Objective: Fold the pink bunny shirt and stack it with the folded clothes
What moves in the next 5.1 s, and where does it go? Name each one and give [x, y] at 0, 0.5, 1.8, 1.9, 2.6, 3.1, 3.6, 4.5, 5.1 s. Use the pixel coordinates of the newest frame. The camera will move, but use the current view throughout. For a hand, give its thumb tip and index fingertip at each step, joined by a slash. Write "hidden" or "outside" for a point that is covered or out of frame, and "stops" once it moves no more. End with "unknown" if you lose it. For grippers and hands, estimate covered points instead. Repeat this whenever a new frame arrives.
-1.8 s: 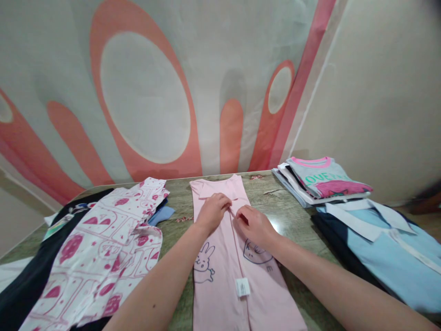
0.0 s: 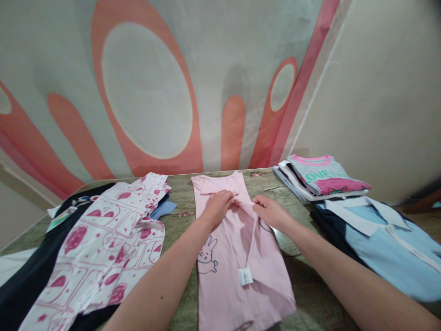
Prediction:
pink bunny shirt: [236, 244] [236, 243] [231, 234] [230, 234] [233, 234] [236, 234] [232, 235] stops
left hand: [234, 200]/[234, 203] [235, 202]/[234, 204] [227, 201]/[230, 201] [226, 201]/[230, 201] [227, 200]/[226, 211] [230, 205]/[230, 211] [227, 210]/[226, 214] [234, 213]/[229, 204] [240, 217]/[238, 213]
right hand: [254, 208]/[254, 212] [274, 233]/[272, 236] [287, 291]/[302, 311] [278, 281]/[283, 296] [246, 198]/[247, 202] [249, 195]/[251, 200] [249, 199]/[251, 204] [246, 205]/[246, 205] [241, 207]/[239, 210]

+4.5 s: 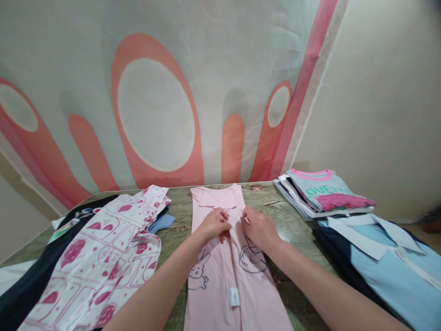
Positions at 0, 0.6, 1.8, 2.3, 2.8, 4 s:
left hand: [232, 229]/[227, 219] [238, 233]/[236, 229] [240, 253]/[247, 246] [222, 226]/[227, 221] [213, 218]/[218, 218] [229, 232]/[231, 234]
right hand: [244, 220]/[245, 220] [240, 222]/[237, 225] [243, 224]/[235, 225] [235, 229]/[227, 225] [235, 229]/[227, 229] [243, 262]/[237, 273]

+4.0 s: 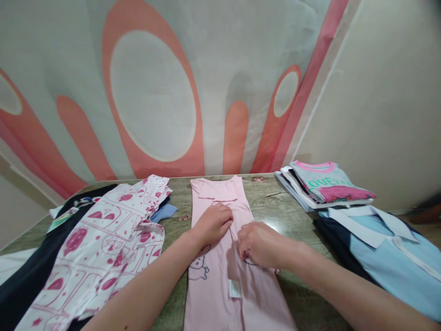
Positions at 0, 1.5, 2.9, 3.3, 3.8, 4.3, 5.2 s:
left hand: [232, 222]/[233, 224] [235, 235]/[236, 225] [233, 261]/[238, 267] [237, 248]/[241, 248] [243, 273]/[239, 241] [243, 264]/[238, 239] [237, 234]/[233, 210]
right hand: [245, 250]/[240, 261] [255, 248]/[250, 254] [261, 233]/[249, 231] [251, 236]/[247, 236] [254, 240]/[245, 236] [245, 211]/[238, 210] [245, 207]/[239, 203]

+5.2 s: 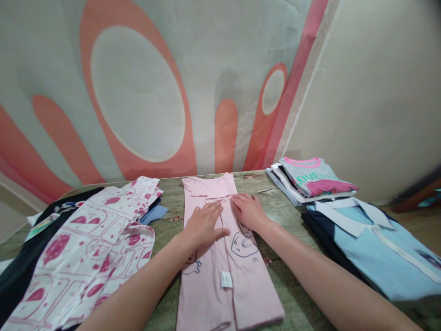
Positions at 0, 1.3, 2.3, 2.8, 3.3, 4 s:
pink bunny shirt: [221, 243] [210, 256] [205, 260] [217, 255] stops
left hand: [229, 232]/[225, 208] [231, 248]/[231, 234] [229, 262]/[238, 243] [229, 252]/[241, 244] [246, 255]/[249, 240] [226, 195]/[232, 190]
right hand: [237, 205]/[231, 201] [248, 203]/[241, 202] [252, 203]/[245, 203] [252, 200]/[245, 200] [252, 200]/[242, 195] [235, 245]/[233, 244]

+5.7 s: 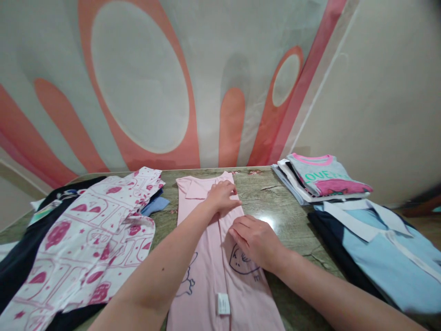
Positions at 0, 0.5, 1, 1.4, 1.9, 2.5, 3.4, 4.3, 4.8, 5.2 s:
left hand: [240, 202]/[235, 195] [237, 202]/[237, 200] [237, 215]/[241, 209] [239, 235]/[244, 214] [235, 236]/[239, 225] [232, 238]/[236, 237] [230, 276]/[237, 280] [235, 266]/[236, 256] [232, 275]/[241, 279] [228, 309]/[239, 307]
right hand: [233, 234]/[234, 239] [250, 243]/[241, 242] [243, 297]/[231, 288] [245, 318]/[229, 278] [253, 277]/[240, 274] [252, 272]/[243, 269] [258, 263]/[248, 267] [254, 271]/[242, 273] [252, 267]/[243, 265] [252, 270]/[244, 269]

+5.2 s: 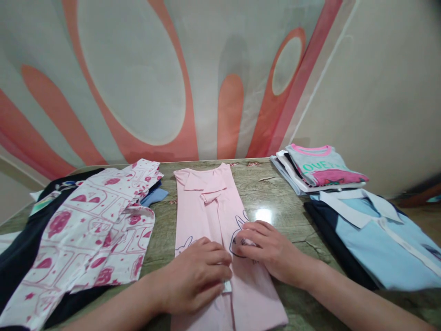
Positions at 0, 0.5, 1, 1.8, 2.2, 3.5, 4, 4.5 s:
left hand: [223, 289]/[233, 286] [222, 290]/[234, 287] [221, 288]/[236, 287] [223, 293]/[237, 290] [227, 295]/[239, 298] [228, 269]/[226, 232] [229, 235]/[230, 216] [229, 241]/[226, 216]
right hand: [246, 254]/[239, 254] [242, 267]/[236, 266] [249, 264]/[248, 271] [257, 265]/[253, 276] [253, 257]/[246, 264] [227, 239]/[221, 217] [229, 228]/[226, 208] [228, 210]/[225, 196]

